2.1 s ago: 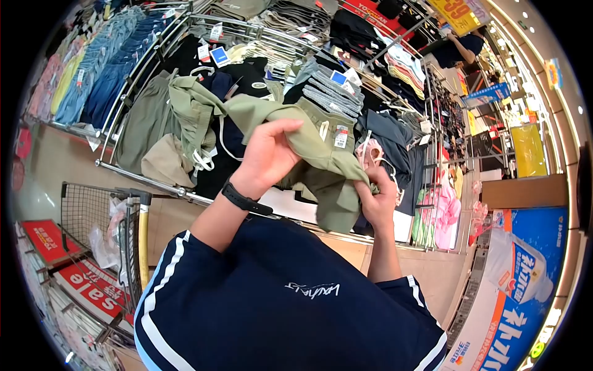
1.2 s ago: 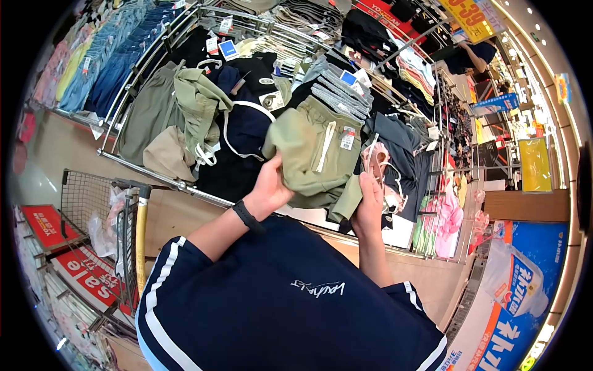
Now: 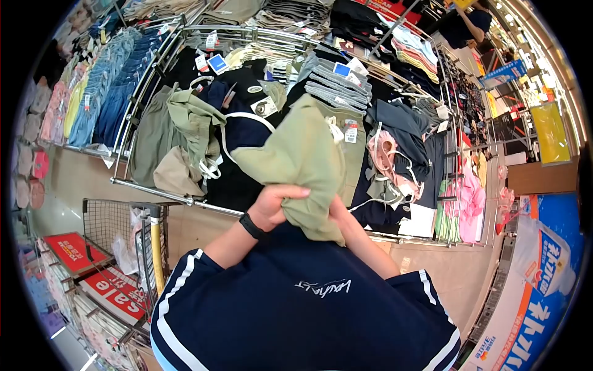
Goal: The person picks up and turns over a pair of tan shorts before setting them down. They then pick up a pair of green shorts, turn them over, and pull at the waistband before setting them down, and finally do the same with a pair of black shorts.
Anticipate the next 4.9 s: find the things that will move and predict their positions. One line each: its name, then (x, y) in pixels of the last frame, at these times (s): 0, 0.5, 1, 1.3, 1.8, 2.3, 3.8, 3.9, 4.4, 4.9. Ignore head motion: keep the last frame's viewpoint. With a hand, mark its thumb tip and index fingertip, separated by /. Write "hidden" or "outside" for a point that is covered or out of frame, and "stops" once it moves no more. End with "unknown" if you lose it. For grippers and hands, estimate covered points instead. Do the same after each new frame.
olive-tan shorts with navy inner waistband: (301, 167) (318, 177) (300, 170) (297, 184) (337, 178) (319, 172) (309, 175) (308, 174) (337, 191) (325, 187)
left hand: (303, 192)/(316, 170) (315, 181)/(323, 173) (291, 219)/(305, 168) (278, 211)/(284, 176) (298, 181)/(299, 139) (283, 155)/(283, 140) (251, 136)/(255, 132) (245, 135)/(249, 132) (304, 190)/(297, 200) (276, 175)/(286, 167)
right hand: (318, 182)/(302, 180) (345, 170)/(346, 154) (389, 180)/(337, 166) (361, 181)/(359, 160) (359, 189)/(372, 154) (367, 195)/(385, 147) (377, 181)/(389, 176) (377, 183)/(389, 178) (360, 191)/(371, 189) (374, 192)/(382, 191)

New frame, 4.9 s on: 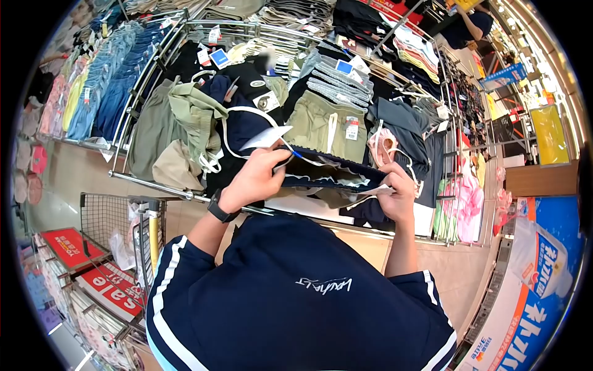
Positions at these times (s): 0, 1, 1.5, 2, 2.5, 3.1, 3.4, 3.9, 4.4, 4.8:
olive-tan shorts with navy inner waistband: (329, 181) (312, 189) (299, 176) (311, 192) (336, 187) (322, 194) (339, 202) (339, 200) (333, 190) (326, 204)
blue and white hang tag: (267, 138) (284, 125) (243, 119) (350, 244) (298, 157) (280, 162) (298, 186) (294, 190) (274, 140) (257, 143)
left hand: (280, 168)/(290, 159) (304, 170)/(317, 156) (282, 130)/(291, 117) (324, 139)/(317, 124) (326, 188)/(324, 186) (306, 182)/(320, 173) (334, 213)/(343, 201) (314, 183)/(341, 190) (301, 152)/(306, 154) (277, 127)/(285, 121)
right hand: (376, 187)/(385, 186) (334, 207)/(340, 186) (322, 186)/(321, 175) (332, 187)/(321, 178) (361, 158)/(354, 160) (332, 173)/(325, 159) (341, 166)/(339, 159) (357, 186)/(359, 180) (372, 221)/(379, 219) (364, 226)/(368, 224)

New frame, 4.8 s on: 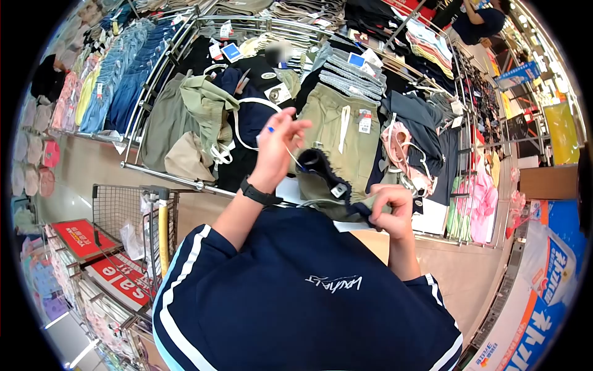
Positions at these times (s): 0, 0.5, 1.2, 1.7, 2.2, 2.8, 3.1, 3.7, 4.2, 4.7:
olive-tan shorts with navy inner waistband: (334, 193) (357, 198) (328, 175) (323, 174) (320, 173) (327, 181) (328, 174) (334, 183) (341, 185) (336, 187)
blue and white hang tag: (267, 133) (238, 143) (238, 143) (238, 143) (238, 143) (238, 143) (242, 135) (336, 170) (325, 160) (340, 163)
left hand: (286, 116)/(294, 111) (308, 141)/(306, 134) (298, 160)/(298, 155) (290, 154)/(289, 151) (311, 157)/(319, 162) (312, 203)/(317, 181) (250, 150)/(236, 128) (331, 178)/(335, 174) (320, 159)/(319, 162) (318, 166)/(325, 162)
right hand: (373, 217)/(377, 215) (392, 195)/(402, 189) (372, 167)/(377, 160) (367, 162)/(370, 160) (336, 180)/(344, 157) (335, 173)/(335, 156) (346, 163)/(350, 154) (350, 160)/(350, 169) (368, 161)/(368, 162) (367, 162)/(368, 162)

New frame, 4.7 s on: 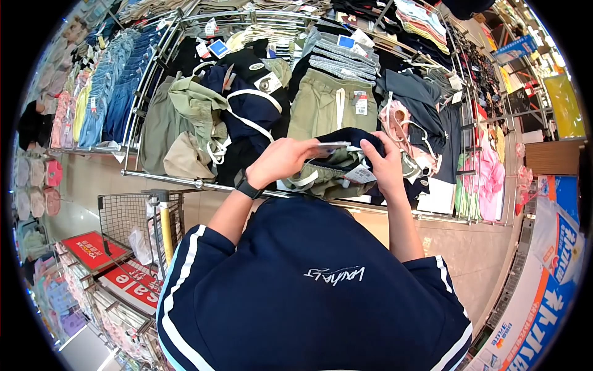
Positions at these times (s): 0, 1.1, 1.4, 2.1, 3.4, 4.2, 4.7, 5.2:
olive-tan shorts with navy inner waistband: (334, 172) (332, 161) (342, 143) (202, 86) (200, 97) stops
green shorts with white drawstring: (332, 111) (332, 111) (332, 111) (332, 111) (342, 125) (356, 139) (388, 139) (388, 144)
left hand: (311, 152)/(319, 147) (341, 158)/(348, 146) (320, 173)/(324, 141) (192, 100)/(182, 93) (304, 171)/(300, 165) (325, 135)/(312, 104) (319, 106)/(318, 97) (329, 107)/(318, 85)
right hand: (363, 142)/(364, 143) (333, 155)/(338, 132) (350, 149)/(355, 119) (323, 158)/(324, 142) (363, 113)/(364, 106) (386, 167)/(383, 158) (419, 166)/(421, 162) (407, 169)/(402, 147)

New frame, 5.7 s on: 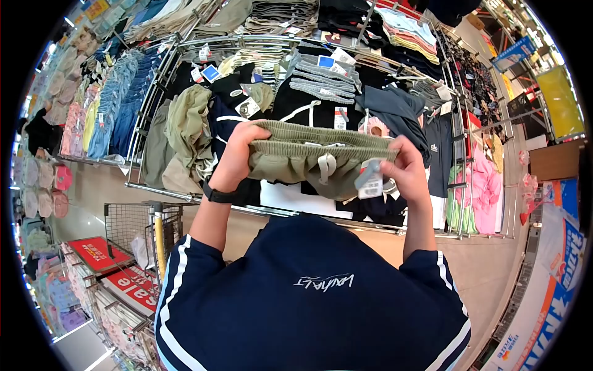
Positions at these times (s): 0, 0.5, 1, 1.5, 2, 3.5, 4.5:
green shorts with white drawstring: (320, 162) (312, 174) (329, 168) (314, 157) (310, 168) (301, 158) (328, 165)
left hand: (264, 131)/(280, 129) (291, 161)/(304, 147) (306, 170)/(310, 155) (262, 141)/(281, 135) (271, 140)/(293, 139) (266, 148)/(272, 135) (267, 164)/(291, 142)
right hand: (379, 164)/(387, 155) (357, 168)/(348, 143) (380, 139)/(365, 133) (381, 129)/(358, 130) (364, 156)/(348, 157) (349, 157)/(338, 152) (376, 158)/(374, 152)

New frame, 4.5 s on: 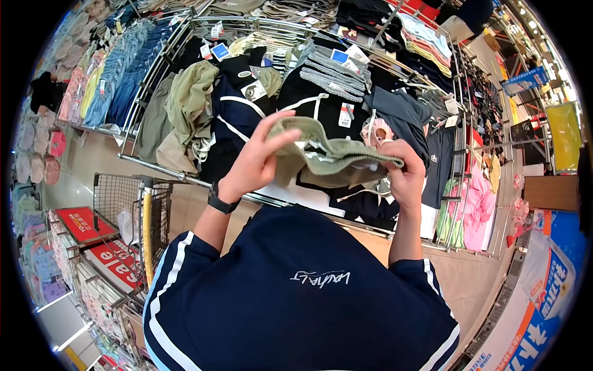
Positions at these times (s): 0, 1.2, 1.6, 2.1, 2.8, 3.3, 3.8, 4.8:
green shorts with white drawstring: (334, 160) (323, 162) (323, 161) (321, 163) (317, 165) (326, 169) (319, 170) (328, 162)
left hand: (271, 151)/(301, 132) (270, 147)/(262, 151) (270, 146)/(263, 152) (265, 147)/(259, 152) (276, 143)/(260, 147) (299, 164)/(316, 147) (302, 144)/(308, 151) (285, 115)/(295, 131)
right hand: (383, 161)/(382, 154) (379, 168)/(378, 161) (379, 168)/(379, 161) (375, 172)/(376, 165) (359, 174)/(359, 155) (351, 177)/(350, 169) (341, 190)/(348, 178) (381, 152)/(394, 156)

